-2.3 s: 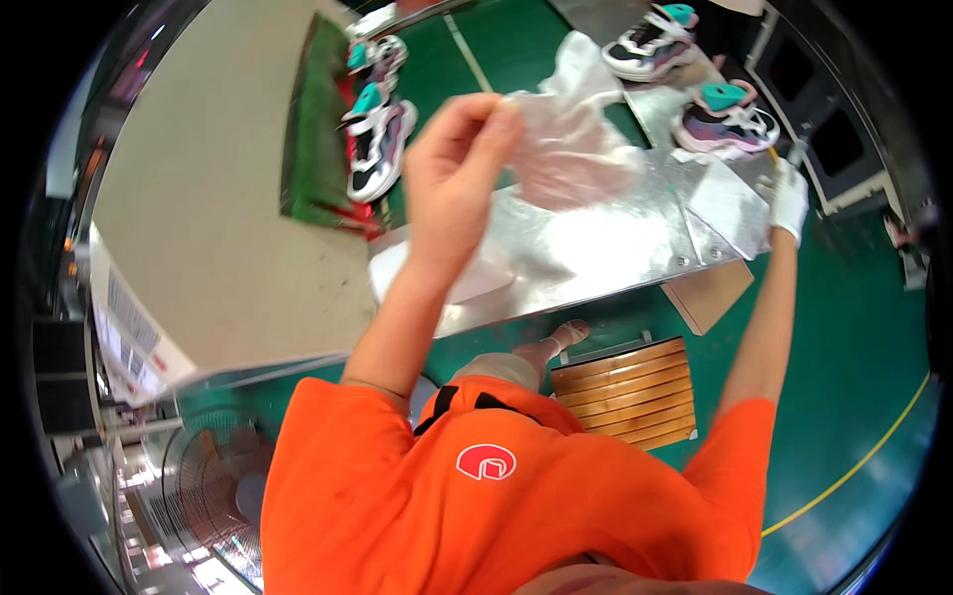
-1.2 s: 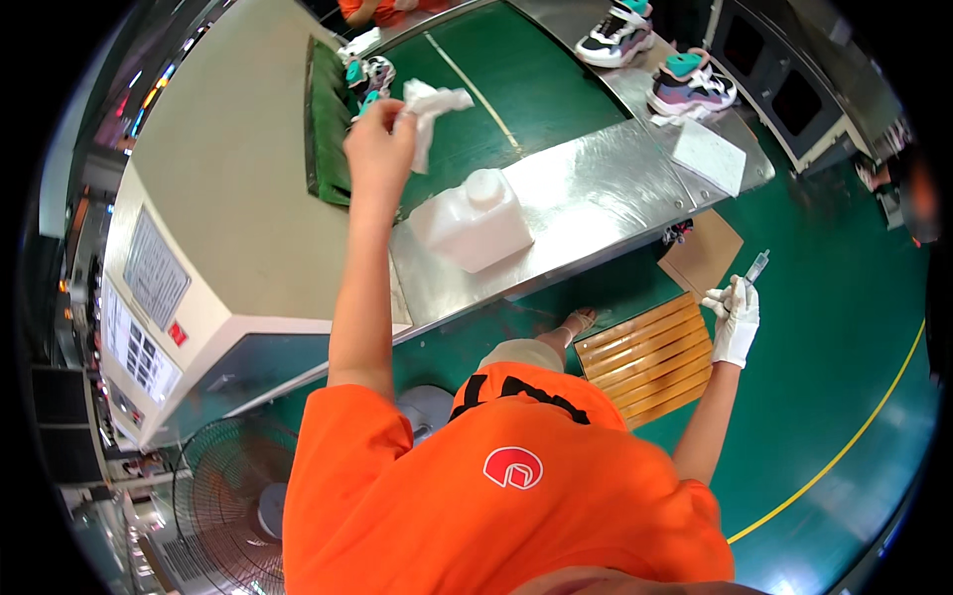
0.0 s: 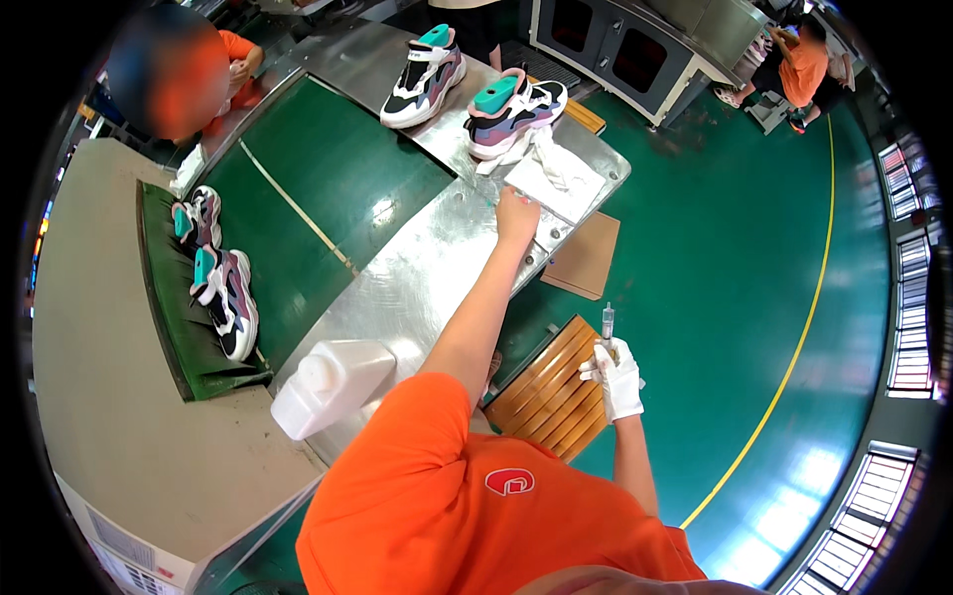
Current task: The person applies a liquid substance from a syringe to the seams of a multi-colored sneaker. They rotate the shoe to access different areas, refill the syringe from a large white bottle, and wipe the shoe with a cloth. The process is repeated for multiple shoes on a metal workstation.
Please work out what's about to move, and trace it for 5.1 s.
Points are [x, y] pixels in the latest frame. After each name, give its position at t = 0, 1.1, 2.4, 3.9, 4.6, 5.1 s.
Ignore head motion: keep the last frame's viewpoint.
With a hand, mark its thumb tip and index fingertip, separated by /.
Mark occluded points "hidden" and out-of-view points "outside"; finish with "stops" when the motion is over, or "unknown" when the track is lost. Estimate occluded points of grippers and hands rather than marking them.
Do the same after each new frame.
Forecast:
clear syringe with orange finger grip: [608, 335] [340, 343] [456, 409] [460, 401] [461, 402] [449, 411]
large white plastic bottle: [334, 385] [334, 376] [368, 349] [366, 345] [363, 339] [377, 331]
left hand: [535, 202]/[514, 187] [339, 404]/[295, 372] [388, 426]/[389, 406] [448, 392]/[459, 384] [400, 407]/[387, 379] [398, 396]/[398, 368]
right hand: [598, 346]/[596, 341] [349, 342]/[361, 329] [454, 419]/[467, 413] [481, 434]/[490, 402] [465, 429]/[477, 390] [438, 435]/[448, 417]

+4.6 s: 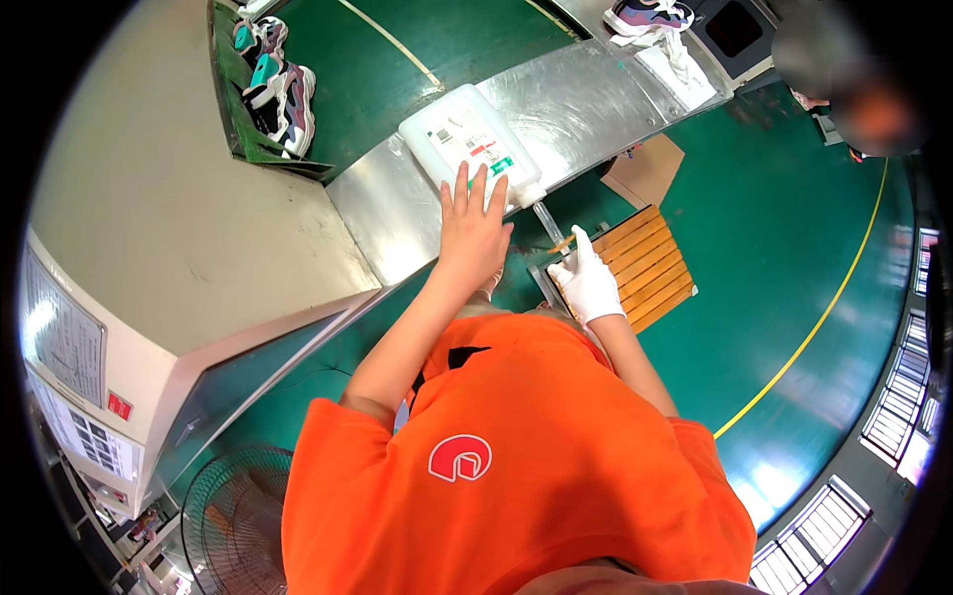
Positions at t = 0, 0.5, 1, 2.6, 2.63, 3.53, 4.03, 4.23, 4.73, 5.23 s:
clear syringe with orange finger grip: [557, 238] [545, 243] [619, 325] [600, 251] [597, 249] [705, 139] [701, 64] [697, 65] [698, 64] [682, 53]
large white plastic bottle: [468, 149] [473, 153] [496, 252] hidden hidden hidden hidden hidden hidden hidden
small crumpled white cloth: [640, 40] [640, 40] [640, 40] [640, 40] [640, 40] [640, 40] [640, 40] [640, 40] [640, 40] [662, 27]
multicolored sneaker with teal last: [648, 15] [648, 15] [648, 15] [648, 15] [648, 15] [648, 15] [659, 18] [653, 10] outside outside
left hand: [502, 221]/[504, 181] [487, 220]/[504, 183] [497, 315]/[491, 239] [446, 312]/[434, 305] [445, 320]/[434, 312] [550, 151]/[549, 138] [663, 12]/outside [661, 0]/outside outside [656, 21]/[650, 21]
right hand: [555, 269]/[576, 230] [530, 266]/[539, 253] [615, 372]/[613, 342] [592, 267]/[585, 252] [588, 265]/[581, 251] [688, 143]/[683, 130] [692, 74]/[688, 66] [692, 75]/[687, 69] [692, 72]/[685, 68] [684, 59]/[675, 61]

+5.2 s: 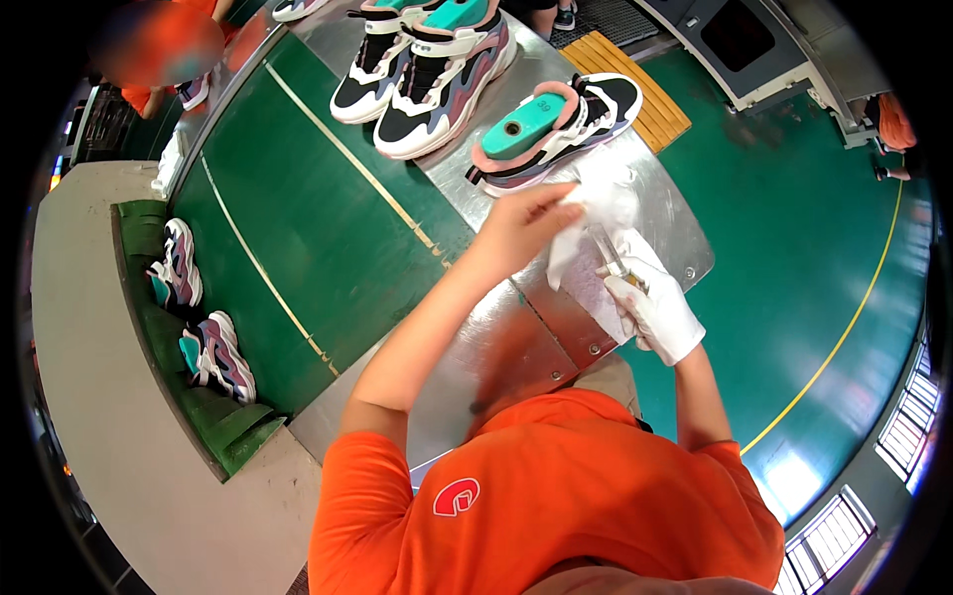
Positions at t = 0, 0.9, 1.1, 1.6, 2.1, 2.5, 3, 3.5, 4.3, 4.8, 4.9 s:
clear syringe with orange finger grip: [616, 262] [625, 289] [600, 299] [556, 302] [540, 272] [559, 247] [495, 385] [502, 393] [451, 402] [474, 410] [469, 401]
small crumpled white cloth: [588, 216] [565, 204] stops
left hand: [575, 212]/[573, 194] [539, 233]/[531, 203] [527, 291]/[512, 280] [489, 313]/[497, 314] [466, 382]/[472, 373] [463, 374]/[467, 367] [492, 398]/[499, 391] [441, 413]/[453, 402] [469, 421]/[471, 417] [477, 419]/[480, 415] [476, 417]/[478, 414]
right hand: [612, 285]/[602, 279] [635, 303]/[607, 299] [602, 321]/[584, 314] [552, 315]/[535, 318] [534, 280]/[521, 277] [551, 249]/[539, 250] [499, 400]/[497, 399] [504, 411]/[501, 388] [482, 413]/[476, 382] [476, 416]/[492, 409] [480, 394]/[491, 396]

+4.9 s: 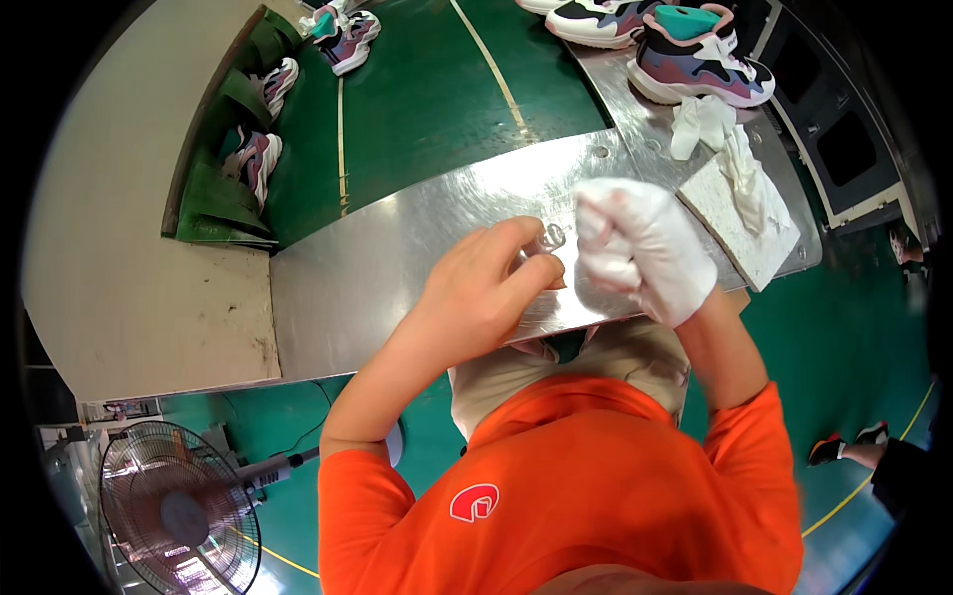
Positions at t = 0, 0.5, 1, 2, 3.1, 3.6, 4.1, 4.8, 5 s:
clear syringe with orange finger grip: [546, 241] [577, 204] [562, 235] [548, 205] [541, 194] [572, 279] [554, 228] [538, 220] [554, 245]
left hand: [540, 279]/[549, 269] [464, 177]/[482, 193] [467, 185]/[470, 193] [474, 136]/[516, 144] [472, 133]/[526, 140] [499, 212]/[552, 234] [487, 150]/[541, 167] [467, 149]/[521, 161] [488, 174]/[541, 203]
right hand: [592, 191]/[591, 230] [575, 258]/[571, 183] [580, 280]/[555, 211] [581, 242]/[558, 177] [578, 228]/[560, 173] [586, 323]/[560, 270] [576, 270]/[558, 202] [551, 266]/[542, 218] [574, 293]/[552, 261]

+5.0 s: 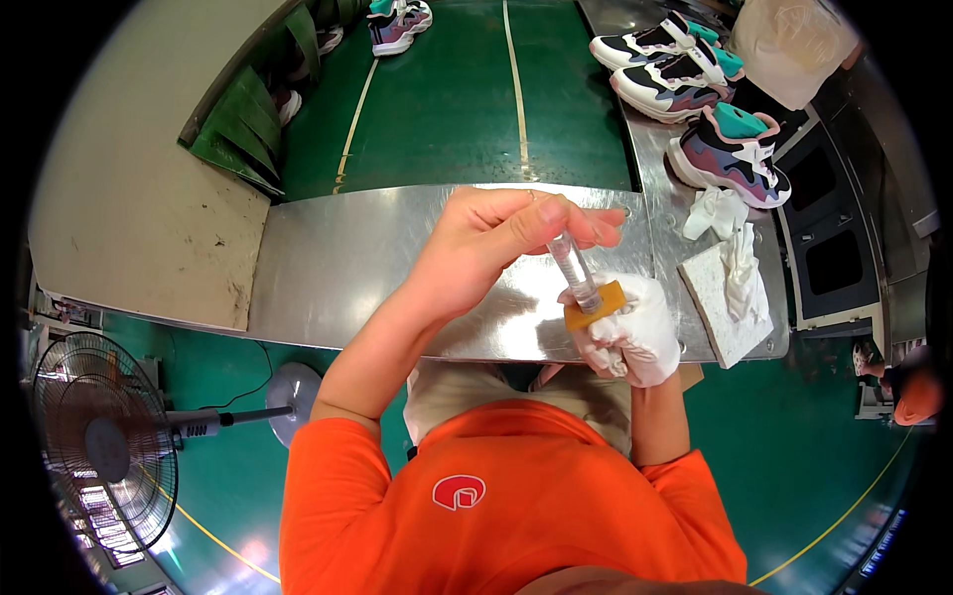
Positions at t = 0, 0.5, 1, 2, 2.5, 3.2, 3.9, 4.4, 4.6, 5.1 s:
clear syringe with orange finger grip: [582, 283] [595, 248] [650, 239] [766, 236] [732, 344] [744, 273] [699, 297] [690, 320] [693, 326] [684, 296]
small crumpled white cloth: [715, 213] [715, 213] [715, 213] [715, 213] [727, 220] [723, 211] [731, 225] stops
multicolored sneaker with teal last: [673, 85] [673, 85] [673, 85] [673, 85] [673, 85] [673, 85] [673, 85] [677, 93] [685, 99] [516, 194]
green syringe needle tip: hidden [554, 140] [643, 123] [814, 160] [743, 299] [734, 278] [726, 260] [737, 299] [739, 308] [729, 291]
left hand: [560, 204]/[587, 243] [595, 203]/[611, 187] [647, 186]/[674, 181] [562, 206]/[581, 201] [701, 223]/[714, 214] [714, 208]/[706, 221] [704, 230]/[727, 203] [686, 89]/[671, 53] [710, 99]/[699, 76] [543, 174]/[490, 129]
right hand: [582, 329]/[565, 295] [606, 298]/[593, 244] [625, 384]/[647, 228] [708, 312]/[756, 241] [691, 425]/[729, 337] [776, 376]/[743, 262] [634, 356]/[693, 299] [611, 336]/[686, 307] [614, 340]/[683, 314] [629, 314]/[693, 279]

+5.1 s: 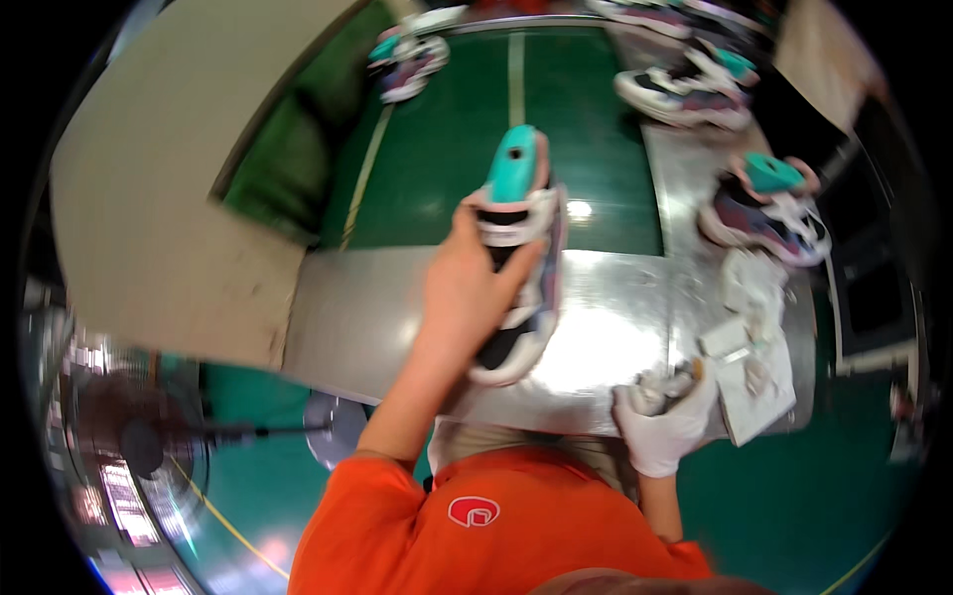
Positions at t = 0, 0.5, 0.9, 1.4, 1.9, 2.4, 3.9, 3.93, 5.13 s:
clear syringe with orange finger grip: [692, 372] [682, 379] [666, 362] [704, 375] [692, 361] [559, 324] [579, 336] [576, 335] [632, 348]
multicolored sneaker with teal last: [515, 268] [503, 289] [482, 297] [496, 379] [472, 363] [453, 354] [470, 351] [475, 350] [488, 350]
green syringe needle tip: [744, 365] [731, 346] [719, 329] [688, 325] [649, 320] [489, 316] [507, 325] [508, 323] [554, 334]
left hand: [541, 249]/[490, 198] [450, 229]/[529, 226] [412, 256]/[473, 235] [455, 428]/[477, 431] [470, 426]/[487, 416] [481, 424]/[486, 411] [484, 423]/[490, 414] [485, 422]/[492, 413] [471, 429]/[485, 405]
right hand: [634, 386]/[703, 356] [638, 401]/[696, 371] [597, 399]/[658, 363] [655, 447]/[709, 369] [731, 422]/[709, 340] [594, 332]/[566, 313] [618, 309]/[590, 329] [611, 308]/[582, 330] [686, 333]/[652, 348]

